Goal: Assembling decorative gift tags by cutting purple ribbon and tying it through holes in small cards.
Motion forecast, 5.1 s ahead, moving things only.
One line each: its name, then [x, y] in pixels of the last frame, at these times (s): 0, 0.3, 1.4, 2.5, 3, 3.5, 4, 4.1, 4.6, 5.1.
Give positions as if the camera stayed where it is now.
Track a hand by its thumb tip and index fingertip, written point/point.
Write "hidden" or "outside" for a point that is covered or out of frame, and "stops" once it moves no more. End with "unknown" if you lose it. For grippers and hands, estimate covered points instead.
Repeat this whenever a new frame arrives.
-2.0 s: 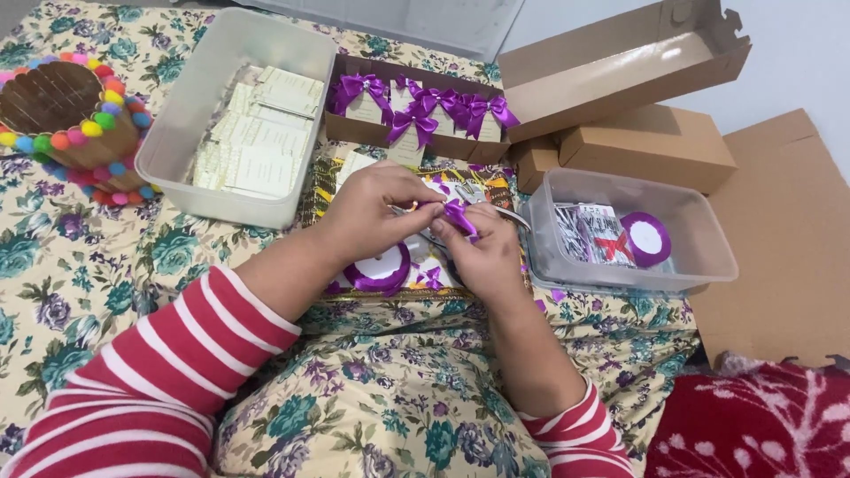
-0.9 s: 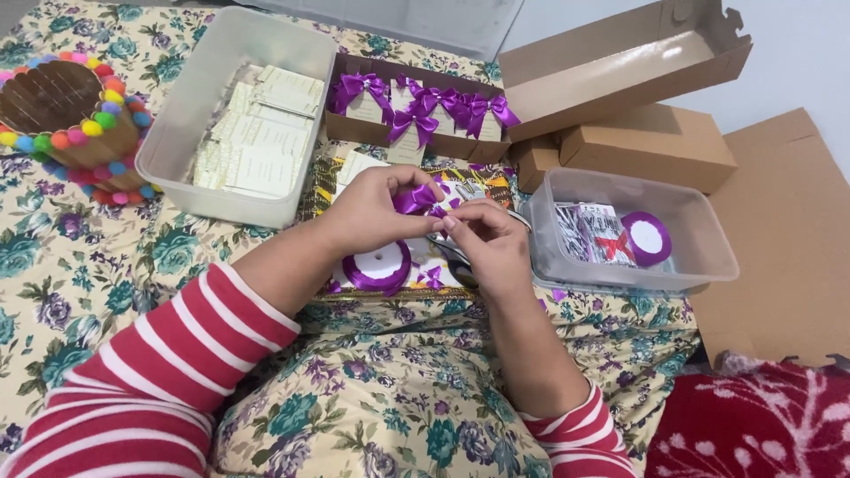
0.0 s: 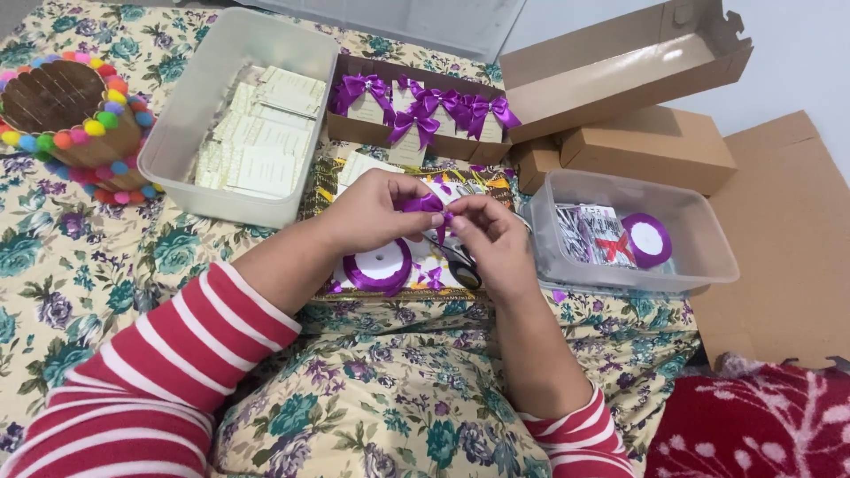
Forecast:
small cream card: [363, 169] [363, 169] [363, 169] [363, 169] [363, 169] [370, 176] [376, 182] [380, 183] [399, 203] [443, 192]
left hand: [435, 225]/[439, 213] [433, 225]/[437, 218] [428, 211]/[434, 210] [426, 223]/[434, 219] [427, 218]/[432, 211] [377, 189]/[385, 180] [363, 201]/[370, 190] [364, 196]/[374, 192] [393, 191]/[393, 188] [448, 202]/[444, 167]
right hand: [455, 221]/[450, 210] [453, 225]/[453, 218] [469, 202]/[456, 191] [433, 239]/[458, 197] [432, 239]/[455, 195] [443, 227]/[447, 201] [435, 295]/[436, 290] [435, 298]/[435, 291] [424, 288]/[429, 279] [463, 211]/[467, 205]

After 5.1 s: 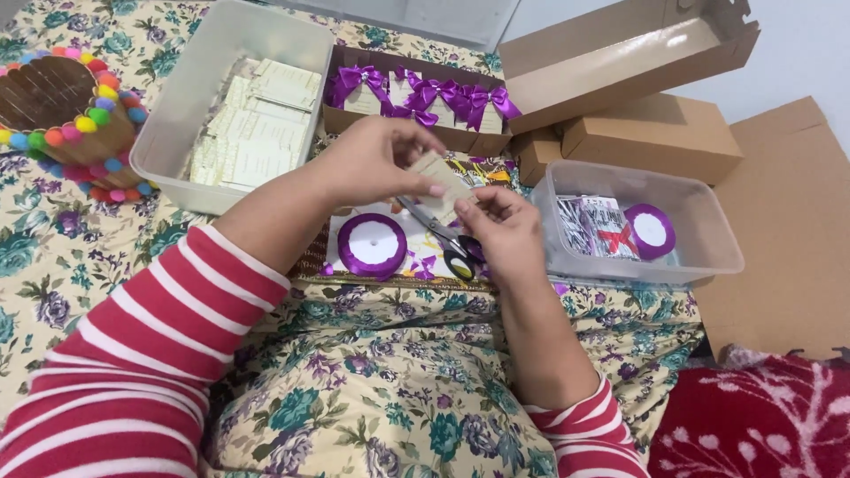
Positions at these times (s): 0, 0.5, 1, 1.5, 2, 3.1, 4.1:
small cream card: [440, 185] [446, 177] [418, 172] [434, 202] [423, 186] [421, 208] [420, 212]
metal hole punch: [489, 197] [484, 196] [481, 195] [478, 203] [475, 201] [470, 211] [470, 216]
left hand: [445, 195]/[441, 160] [442, 179]/[436, 175] [421, 173]/[429, 162] [435, 196]/[442, 207] [432, 169]/[437, 167] [438, 194]/[445, 189] [435, 194]/[445, 189]
right hand: [460, 205]/[464, 199] [468, 198]/[467, 199] [479, 222]/[496, 191] [470, 223]/[495, 201] [491, 213]/[487, 194] [499, 208]/[497, 218] [498, 205]/[496, 220]

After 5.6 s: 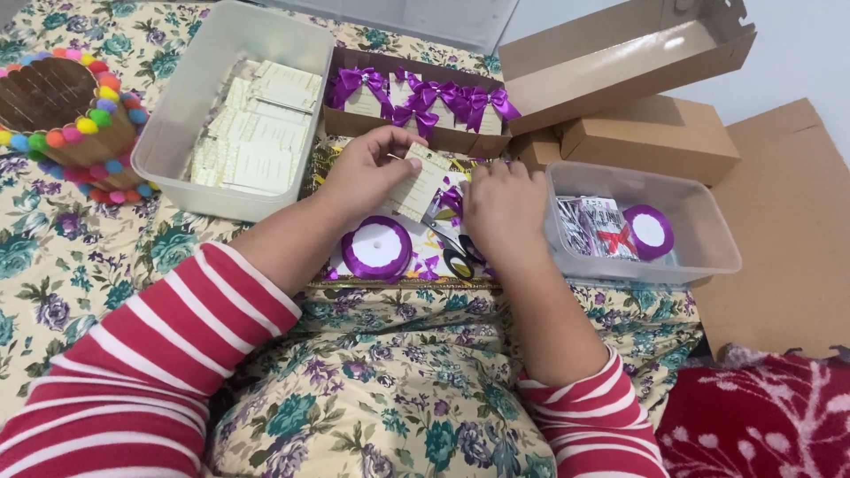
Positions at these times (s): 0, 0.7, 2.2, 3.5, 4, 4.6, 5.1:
purple ribbon bow: [452, 200] [487, 134] [443, 154] [439, 153] [430, 162] [435, 172] [442, 178]
small cream card: [418, 183] [421, 190] [432, 204] [428, 201] [429, 201] [426, 207] [426, 212]
left hand: [418, 166]/[426, 144] [416, 172]/[420, 156] [429, 187]/[431, 161] [427, 180]/[423, 169] [427, 181]/[427, 164] [435, 182]/[434, 172] [427, 179]/[431, 173]
right hand: [468, 187]/[485, 181] [495, 142]/[497, 138] [465, 161]/[464, 152] [456, 161]/[458, 151] [457, 172]/[451, 162] [448, 173]/[444, 165] [452, 201]/[442, 173]

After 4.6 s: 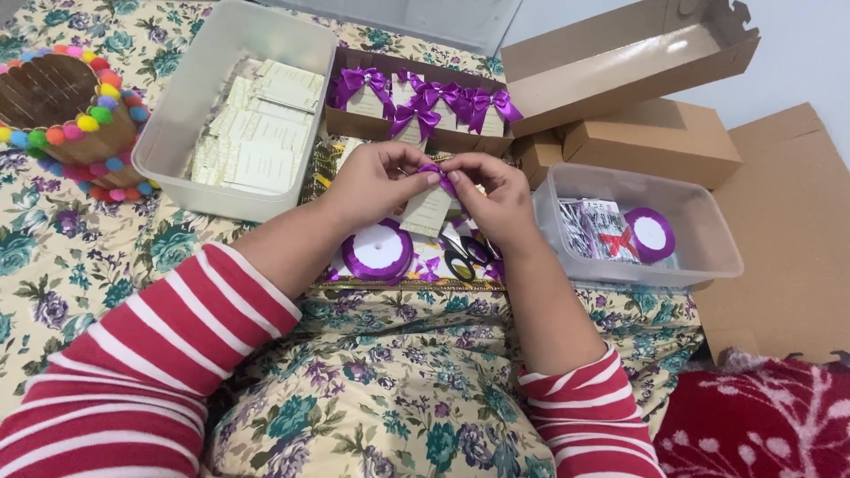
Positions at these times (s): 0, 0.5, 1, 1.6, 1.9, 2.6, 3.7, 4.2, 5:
right hand: [449, 173]/[444, 165] [452, 201]/[442, 173] [448, 192]/[445, 176] [452, 185]/[450, 169] [449, 188]/[446, 169] [445, 185]/[457, 152] [445, 181]/[447, 166] [442, 179]/[436, 184] [441, 181]/[444, 173]

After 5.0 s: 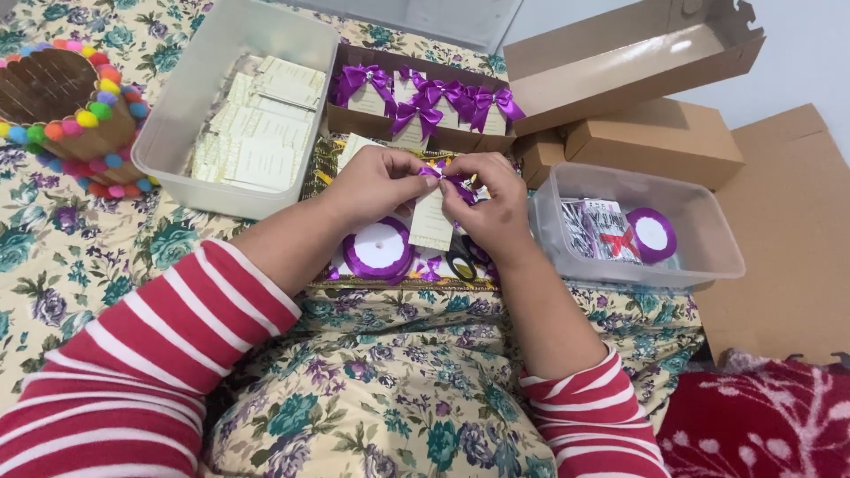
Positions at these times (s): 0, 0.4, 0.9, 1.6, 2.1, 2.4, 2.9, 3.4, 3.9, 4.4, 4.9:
purple ribbon bow: [444, 178] [443, 175] [436, 176] [440, 171] [438, 176] [432, 177] [427, 186] [424, 185] [431, 186] [434, 187] [438, 181]
left hand: [429, 185]/[433, 185] [430, 184]/[435, 182] [429, 187]/[434, 179] [430, 181]/[434, 178] [431, 187]/[430, 178] [430, 187]/[432, 167] [427, 190]/[449, 167] [421, 169]/[425, 184] [427, 190]/[423, 189] [423, 189]/[422, 193] [421, 184]/[426, 187]
right hand: [443, 180]/[446, 171] [464, 165]/[457, 163] [447, 187]/[451, 183] [450, 184]/[449, 177] [441, 186]/[442, 182] [439, 190]/[440, 189] [442, 193]/[443, 196] [444, 188]/[442, 187] [438, 189]/[439, 188] [449, 184]/[441, 185] [503, 150]/[503, 138]

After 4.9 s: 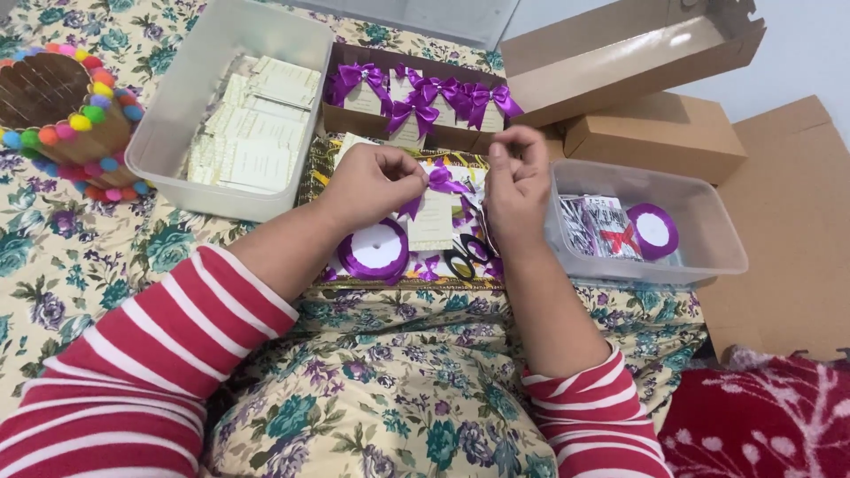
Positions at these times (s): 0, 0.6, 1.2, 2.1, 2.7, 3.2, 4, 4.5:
purple ribbon bow: [436, 181] [438, 186] [433, 181] [513, 116] [502, 98] stops
small cream card: [430, 219] [429, 222] [432, 218] [487, 139] [492, 125] stops
left hand: [418, 184]/[423, 187] [421, 191]/[424, 192] [418, 177]/[424, 188] [420, 175]/[422, 171] [419, 180]/[425, 177] [417, 180]/[422, 178] [389, 132]/[410, 140] [403, 144]/[416, 161]
right hand: [500, 149]/[500, 137] [484, 163]/[518, 189] [448, 180]/[446, 170] [514, 123]/[506, 115] [520, 103]/[516, 105] [505, 137]/[484, 109] [410, 225]/[410, 215] [390, 285]/[400, 217]

